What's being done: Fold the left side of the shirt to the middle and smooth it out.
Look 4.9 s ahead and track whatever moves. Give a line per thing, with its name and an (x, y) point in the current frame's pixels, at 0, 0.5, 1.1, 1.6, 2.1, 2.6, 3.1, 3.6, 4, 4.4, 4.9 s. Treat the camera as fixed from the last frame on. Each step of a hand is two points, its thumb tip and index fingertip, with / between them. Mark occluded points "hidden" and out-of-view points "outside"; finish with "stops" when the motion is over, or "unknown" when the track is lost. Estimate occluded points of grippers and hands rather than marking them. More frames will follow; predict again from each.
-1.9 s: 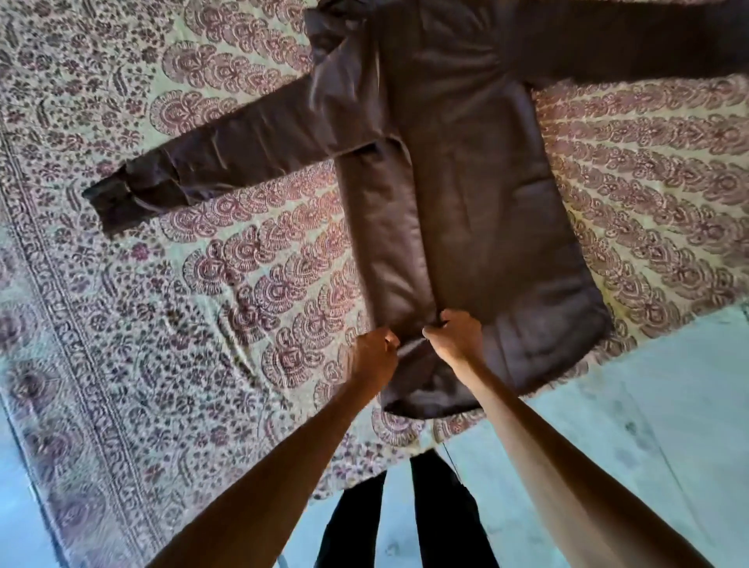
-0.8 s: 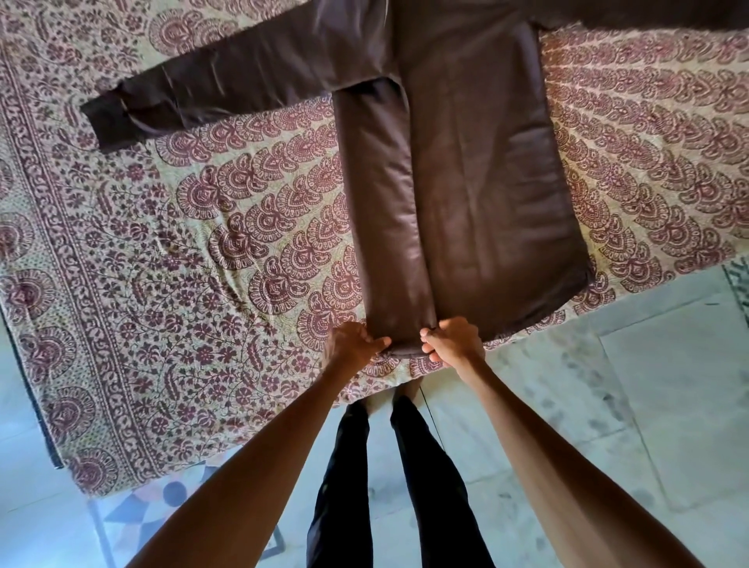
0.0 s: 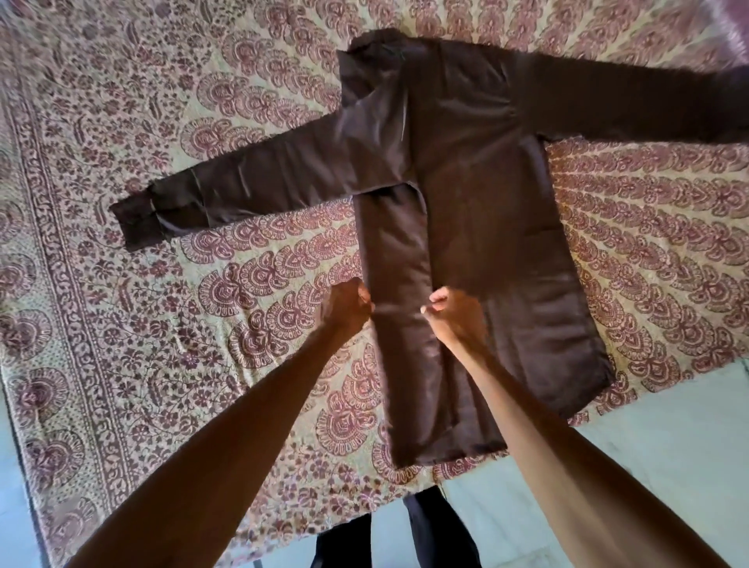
dark brown long-sleeved shirt: (462, 234) (449, 204) (432, 217) (460, 250) (464, 252) (464, 249) (465, 251) (464, 253) (467, 247) (466, 243) (456, 227)
left hand: (370, 304)/(365, 298) (266, 171)/(240, 136) (337, 241)/(333, 236) (370, 287)/(355, 274) (383, 271)/(374, 268) (382, 265)/(372, 266) (380, 254)/(372, 258) (372, 297)/(374, 303) (409, 358)/(394, 352) (386, 300)/(380, 306) (368, 111)/(362, 123)
right hand: (424, 309)/(428, 303) (318, 190)/(323, 197) (358, 229)/(346, 249) (392, 264)/(394, 273) (418, 282)/(417, 289) (441, 308)/(443, 312) (437, 290)/(444, 309) (431, 352)/(431, 358) (430, 411)/(437, 410) (438, 343)/(449, 344) (423, 164)/(442, 157)

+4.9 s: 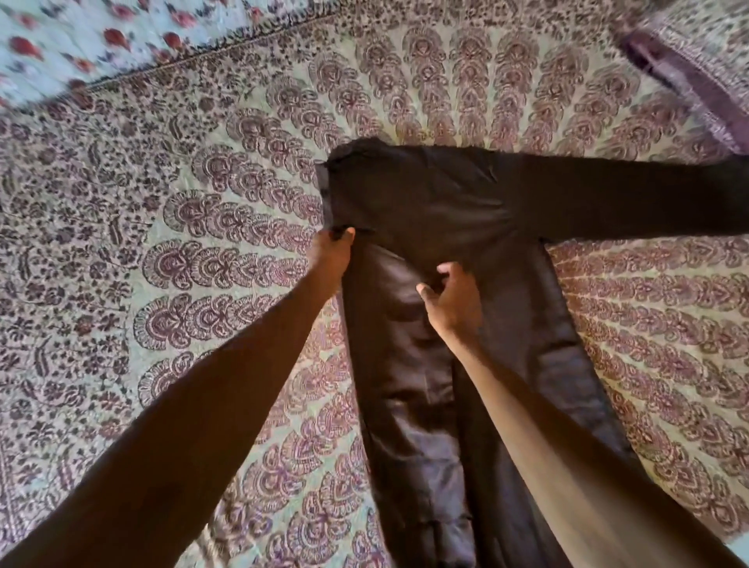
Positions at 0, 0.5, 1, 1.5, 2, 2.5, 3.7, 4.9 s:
dark brown long-sleeved shirt: (462, 351) (462, 337) (457, 332) (456, 329) (450, 324) (456, 326) (460, 346) (466, 369)
left hand: (352, 228)/(347, 237) (330, 179)/(319, 161) (311, 178)/(324, 181) (299, 176)/(308, 175) (324, 192)/(304, 182) (309, 188)/(314, 176) (341, 339)/(334, 344) (396, 545)/(379, 546)
right hand: (419, 284)/(438, 272) (410, 245)/(411, 249) (387, 241)/(389, 243) (386, 232)/(395, 239) (383, 235)/(398, 239) (388, 235)/(402, 240) (370, 397)/(377, 352) (449, 547)/(472, 512)

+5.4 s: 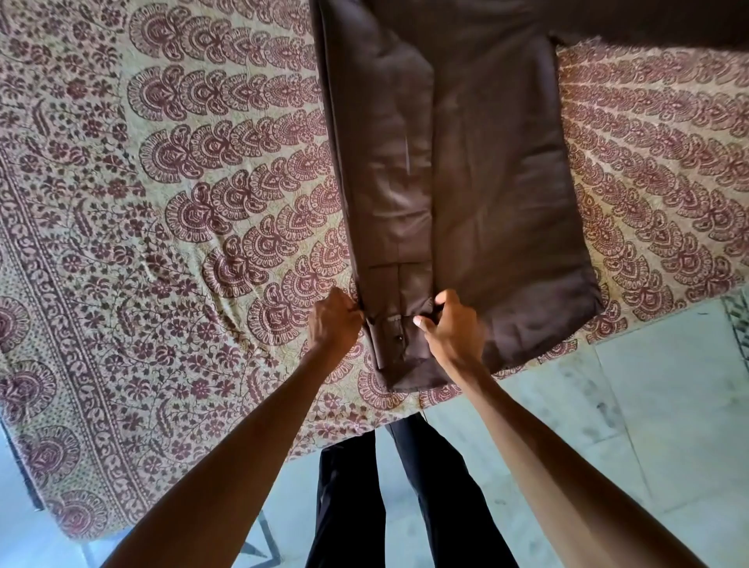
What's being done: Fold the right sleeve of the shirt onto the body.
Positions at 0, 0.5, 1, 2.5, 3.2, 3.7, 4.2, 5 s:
dark brown long-sleeved shirt: (451, 152) (454, 158) (448, 137) (412, 127) (412, 149) (416, 150) (421, 147) (407, 128)
left hand: (356, 313)/(351, 307) (401, 169)/(397, 157) (477, 17)/(478, 14) (428, 2)/outside (407, 122)/(426, 116) (414, 165)/(433, 162) (444, 158)/(438, 161) (484, 55)/(487, 40)
right hand: (415, 317)/(436, 305) (453, 194)/(456, 189) (546, 35)/(556, 53) (425, 126)/(438, 104) (452, 261)/(455, 242) (437, 322)/(447, 294) (479, 229)/(485, 244) (621, 71)/(625, 51)

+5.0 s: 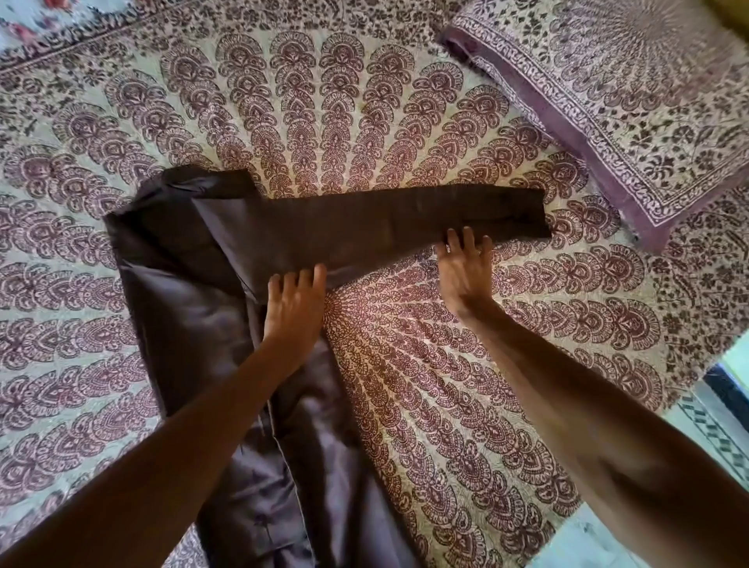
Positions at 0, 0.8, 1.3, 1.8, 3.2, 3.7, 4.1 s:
dark brown long-sleeved shirt: (252, 381) (264, 409) (260, 415) (261, 412) (255, 400) (253, 398) (254, 393)
left hand: (311, 294)/(311, 277) (208, 300)/(190, 288) (196, 317)/(213, 330) (242, 340)/(236, 350) (272, 411)/(269, 351) (266, 375)/(252, 318) (270, 394)/(258, 329)
right hand: (449, 267)/(446, 248) (351, 385)/(344, 370) (347, 441)/(372, 415) (342, 499)/(363, 501) outside/(396, 530) (315, 419)/(346, 400) (331, 469)/(366, 424)

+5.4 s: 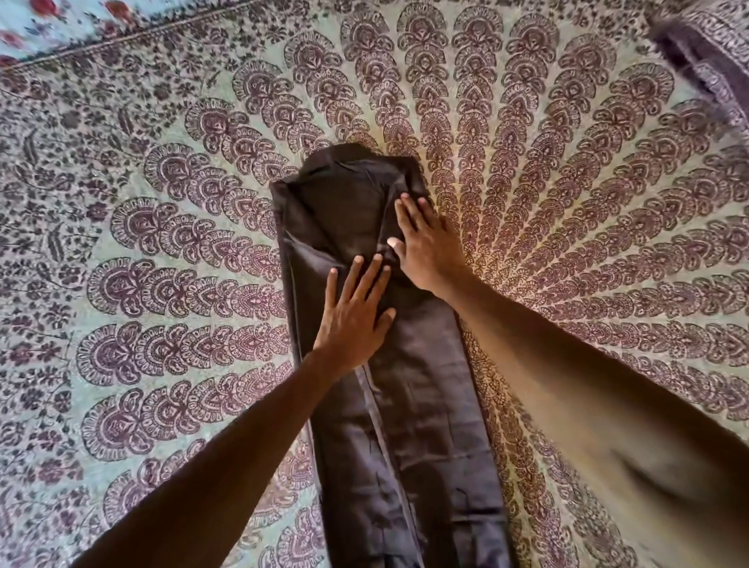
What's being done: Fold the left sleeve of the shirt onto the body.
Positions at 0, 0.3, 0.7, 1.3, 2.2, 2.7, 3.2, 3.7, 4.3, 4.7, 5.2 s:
dark brown long-sleeved shirt: (380, 369) (380, 369) (381, 361) (383, 356) (388, 359) (383, 352) stops
left hand: (391, 311)/(383, 268) (329, 243)/(307, 217) (285, 212)/(299, 186) (264, 202)/(275, 193) (400, 233)/(392, 238) (385, 212)/(382, 219) (392, 198)/(385, 205) (382, 185)/(423, 159) (399, 167)/(404, 156) (414, 162)/(411, 167) (403, 181)/(387, 162)
right hand: (393, 239)/(402, 203) (401, 208)/(417, 187) (418, 177)/(425, 159) (428, 167)/(422, 161) (433, 217)/(436, 197) (413, 225)/(423, 202) (404, 216)/(418, 211) (426, 218)/(437, 220) (430, 219)/(437, 231) (426, 219)/(433, 229) (430, 224)/(442, 238)

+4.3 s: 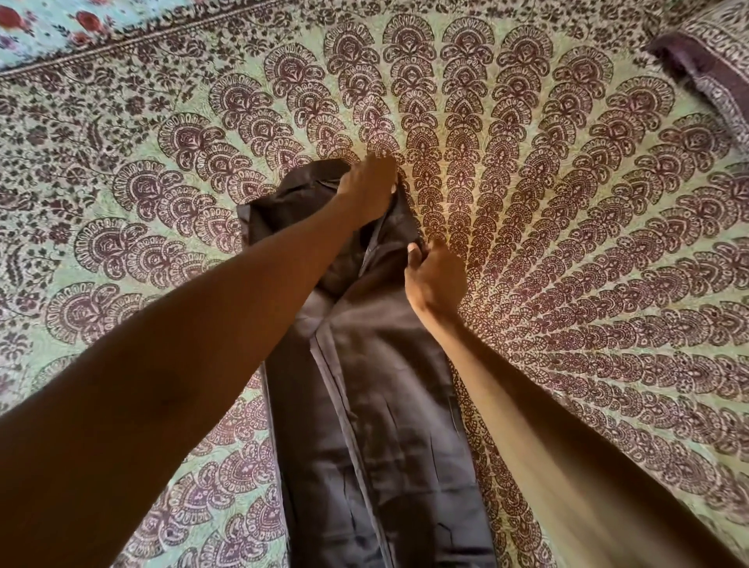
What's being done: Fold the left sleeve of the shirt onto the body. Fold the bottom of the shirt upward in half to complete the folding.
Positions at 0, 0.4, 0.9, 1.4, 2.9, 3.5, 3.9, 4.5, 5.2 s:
dark brown long-sleeved shirt: (360, 381) (361, 384) (362, 380) (364, 395) (375, 405) (375, 405) (374, 409) (362, 321) (359, 324)
left hand: (381, 185)/(387, 174) (398, 180)/(395, 185) (385, 201)/(368, 180) (384, 241)/(360, 217) outside outside outside (280, 463)/(286, 473) (274, 462)/(275, 463)
right hand: (415, 241)/(423, 253) (410, 241)/(419, 251) (413, 247)/(428, 261) (430, 341)/(441, 353) outside outside outside (449, 430)/(452, 436) (460, 428)/(466, 427)

